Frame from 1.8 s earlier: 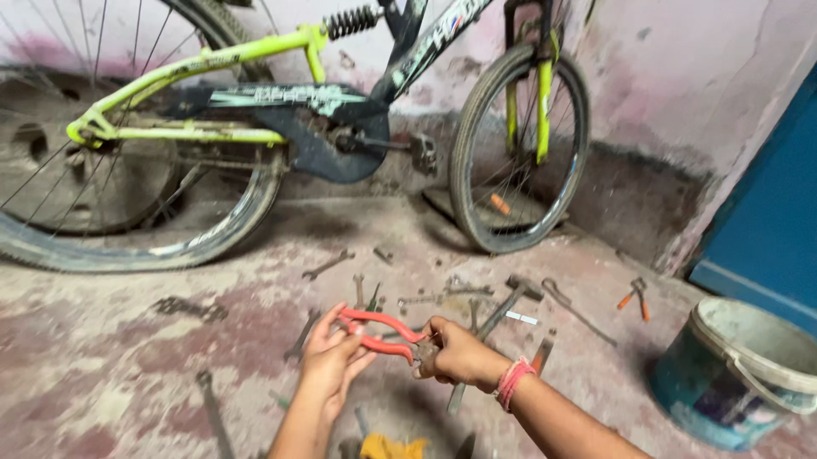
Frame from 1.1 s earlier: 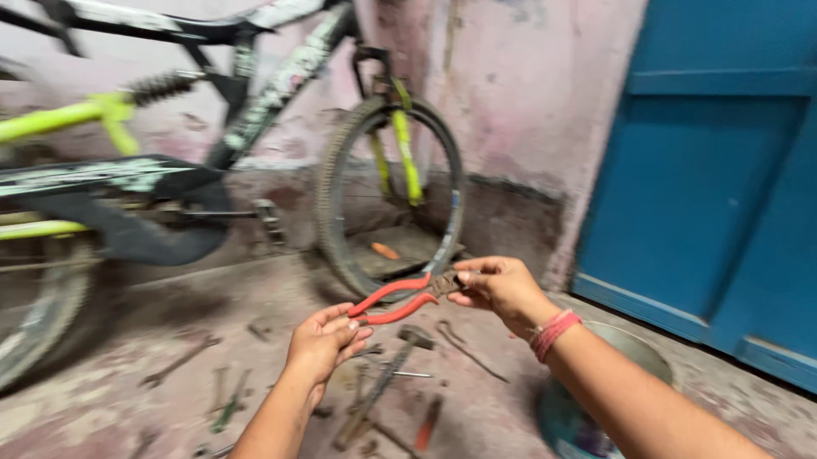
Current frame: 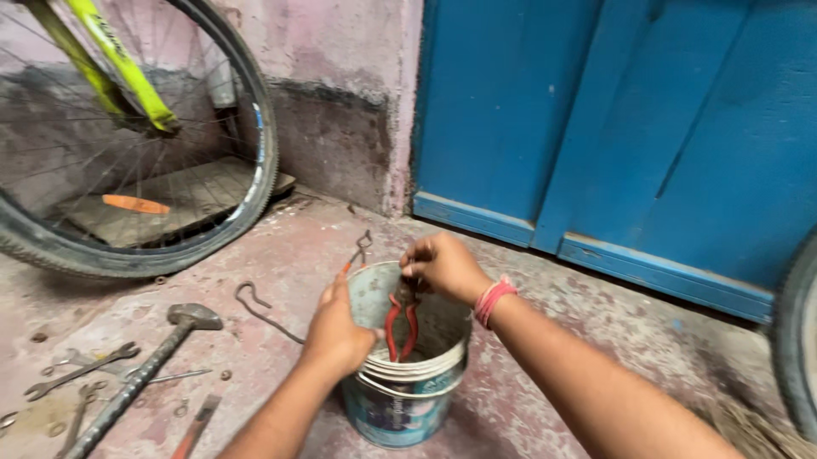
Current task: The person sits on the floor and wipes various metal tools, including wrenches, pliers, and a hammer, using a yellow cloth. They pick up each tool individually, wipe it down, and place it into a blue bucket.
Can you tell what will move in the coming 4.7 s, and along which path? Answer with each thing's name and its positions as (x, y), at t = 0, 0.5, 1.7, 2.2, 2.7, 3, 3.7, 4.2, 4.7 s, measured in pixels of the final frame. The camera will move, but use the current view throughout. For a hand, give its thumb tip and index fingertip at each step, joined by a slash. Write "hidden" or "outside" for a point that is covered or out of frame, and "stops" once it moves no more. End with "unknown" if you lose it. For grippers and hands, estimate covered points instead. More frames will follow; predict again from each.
red-handled pliers: (403, 319) (412, 327) hidden hidden (435, 442) (435, 442) (435, 442) (435, 442) hidden
blue plastic bucket: (403, 361) (403, 361) (403, 361) (403, 361) (438, 395) (438, 412) (409, 412) (400, 410) (400, 410)
left hand: (383, 334)/(334, 272) (416, 347)/(369, 281) (399, 335)/(364, 276) (369, 328)/(350, 279) (376, 335)/(387, 313) (379, 336)/(370, 315) (324, 345)/(315, 336) (287, 368)/(298, 350) (66, 379)/(75, 362)
right hand: (403, 269)/(401, 269) (409, 296)/(406, 290) (402, 307)/(413, 298) (419, 288)/(416, 280) (494, 332)/(473, 322) (503, 348)/(512, 406) (486, 384)/(482, 391) (461, 362)/(503, 344) (240, 371)/(261, 325)

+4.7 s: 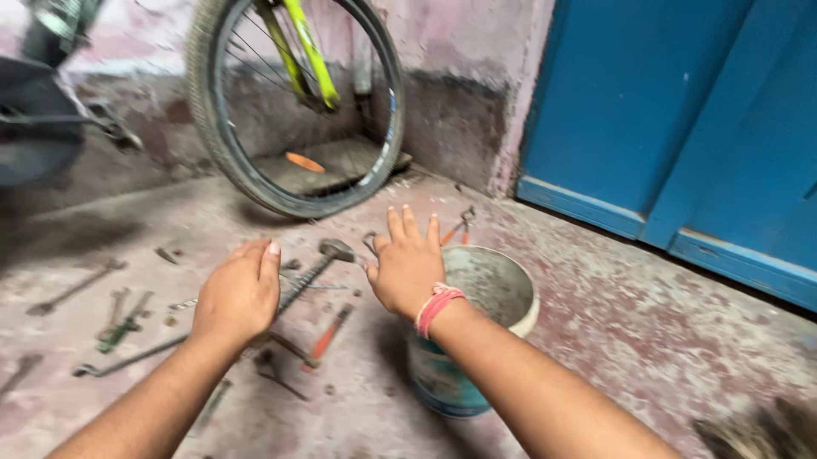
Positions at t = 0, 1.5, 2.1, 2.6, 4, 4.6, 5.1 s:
yellow cloth: hidden (62, 431) (37, 412) (40, 413) (37, 401) (6, 359) (55, 394)
offset ring wrench: (151, 351) (151, 351) (151, 351) (185, 373) (134, 407) (146, 392) (143, 413)
left hand: (269, 249)/(265, 246) (50, 427)/(42, 404) (35, 410)/(5, 397) (38, 413)/(9, 399) (47, 373)/(25, 380) outside (37, 395)/(46, 365)
right hand: (365, 267)/(379, 240) (142, 434)/(159, 417) (152, 437)/(114, 358) (131, 398)/(131, 394) (59, 432)/(53, 438) (91, 410)/(78, 410) (109, 417)/(104, 419)

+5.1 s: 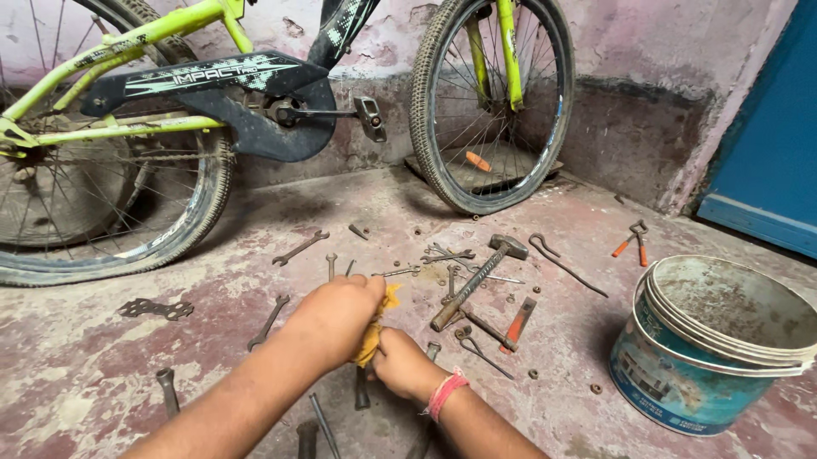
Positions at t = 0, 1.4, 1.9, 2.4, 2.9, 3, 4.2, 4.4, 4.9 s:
yellow cloth: (375, 321) (381, 315) (370, 294) (345, 350) (365, 316) (364, 305) (364, 343) (347, 339) (359, 343)
offset ring wrench: (366, 357) (402, 307) (425, 309) (444, 276) (428, 286) (427, 288) (434, 302) (434, 312) (424, 314)
left hand: (364, 319)/(370, 297) (368, 302)/(376, 297) (345, 330)/(360, 298) (336, 317)/(357, 311) (377, 300)/(374, 300) (373, 303)/(367, 301) (381, 303)/(381, 295) (367, 303)/(348, 294) (364, 308)/(345, 296)
right hand: (373, 352)/(365, 353) (402, 339)/(392, 318) (410, 313)/(419, 326) (410, 291)/(407, 261) (422, 285)/(419, 309) (421, 283)/(416, 316) (430, 298)/(427, 335) (421, 308)/(426, 335) (410, 307)/(410, 331)

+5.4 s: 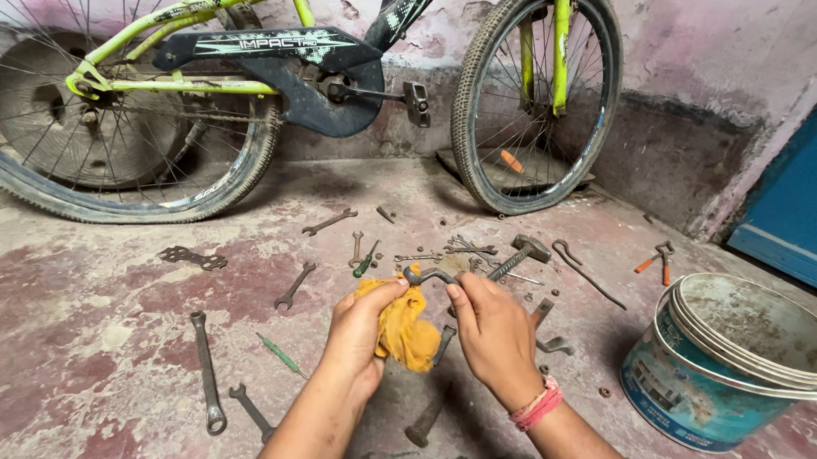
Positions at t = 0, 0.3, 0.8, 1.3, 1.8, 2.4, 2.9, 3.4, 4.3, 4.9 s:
yellow cloth: (401, 321) (407, 309) (403, 300) (420, 318) (416, 296) (399, 315) (405, 312) (404, 312) (412, 296) (438, 286)
offset ring wrench: (475, 301) (468, 299) (463, 283) (455, 279) (450, 295) (440, 288) (444, 277) (446, 292) (460, 276) (514, 278)
left hand: (400, 287)/(403, 284) (417, 293)/(411, 273) (407, 277)/(401, 262) (408, 273)/(414, 269) (409, 308)/(410, 285) (406, 278)/(402, 272) (415, 277)/(406, 264) (412, 298)/(407, 284) (399, 269)/(407, 264) (444, 257)/(446, 251)
right hand: (452, 287)/(463, 296) (453, 287)/(457, 303) (452, 265)/(456, 294) (454, 272)/(443, 294) (452, 288)/(451, 317) (445, 290)/(440, 308) (446, 277)/(431, 295) (445, 288)/(434, 311) (456, 288)/(455, 282) (499, 279)/(485, 258)

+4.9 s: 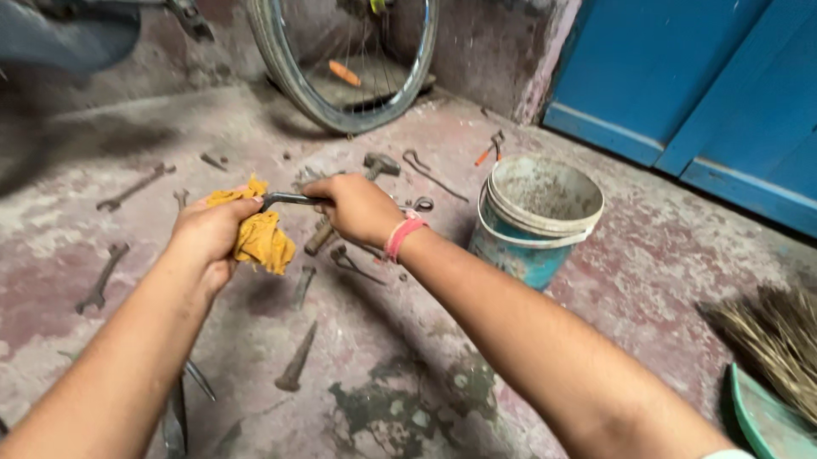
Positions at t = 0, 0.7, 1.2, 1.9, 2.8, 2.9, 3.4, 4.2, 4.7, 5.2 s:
yellow cloth: (258, 232) (243, 255) (222, 246) (255, 207) (215, 212) (217, 212) (188, 199) (196, 190) (182, 208) (195, 218)
offset ring wrench: (334, 203) (310, 228) (311, 230) (304, 219) (285, 223) (276, 226) (278, 223) (272, 218) (267, 217) (252, 221)
left hand: (255, 199)/(258, 192) (243, 228)/(240, 217) (208, 221)/(211, 213) (232, 188)/(216, 175) (236, 195)/(211, 213) (236, 196)/(205, 215) (179, 162)/(190, 191) (202, 175)/(185, 203) (155, 160)/(176, 196) (135, 178)/(169, 188)
right hand: (319, 208)/(299, 189) (317, 235)/(296, 220) (302, 235)/(304, 227) (294, 222)/(289, 215) (274, 219)/(277, 228) (266, 220)/(271, 238) (260, 218)/(266, 230) (259, 216)/(265, 222) (251, 214)/(257, 223) (242, 217)/(247, 229)

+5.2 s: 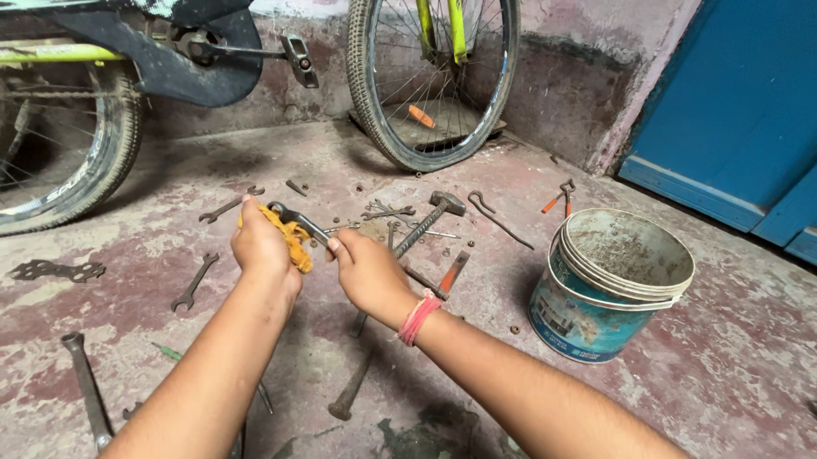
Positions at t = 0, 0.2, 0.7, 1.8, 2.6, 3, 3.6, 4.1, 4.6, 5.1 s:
yellow cloth: (286, 237) (285, 229) (288, 223) (300, 231) (317, 213) (283, 196) (295, 218) (302, 228) (296, 225) (294, 209)
offset ring wrench: (338, 246) (340, 250) (350, 267) (356, 256) (330, 228) (326, 242) (313, 234) (317, 237) (322, 241) (333, 232)
left hand: (244, 197)/(269, 208) (234, 198)/(271, 198) (269, 198)/(299, 199) (280, 191)/(316, 198) (304, 189)/(320, 198) (267, 168)/(295, 171) (275, 191)/(293, 198) (286, 204)/(303, 206) (272, 199)/(295, 201) (273, 179)/(296, 182)
right hand: (331, 242)/(332, 253) (334, 235)/(328, 260) (334, 253)/(348, 272) (344, 232)/(364, 259) (332, 226)/(327, 238) (336, 237)/(327, 261) (323, 245)/(317, 257) (325, 250)/(317, 255) (328, 250)/(327, 262) (335, 239)/(340, 255)

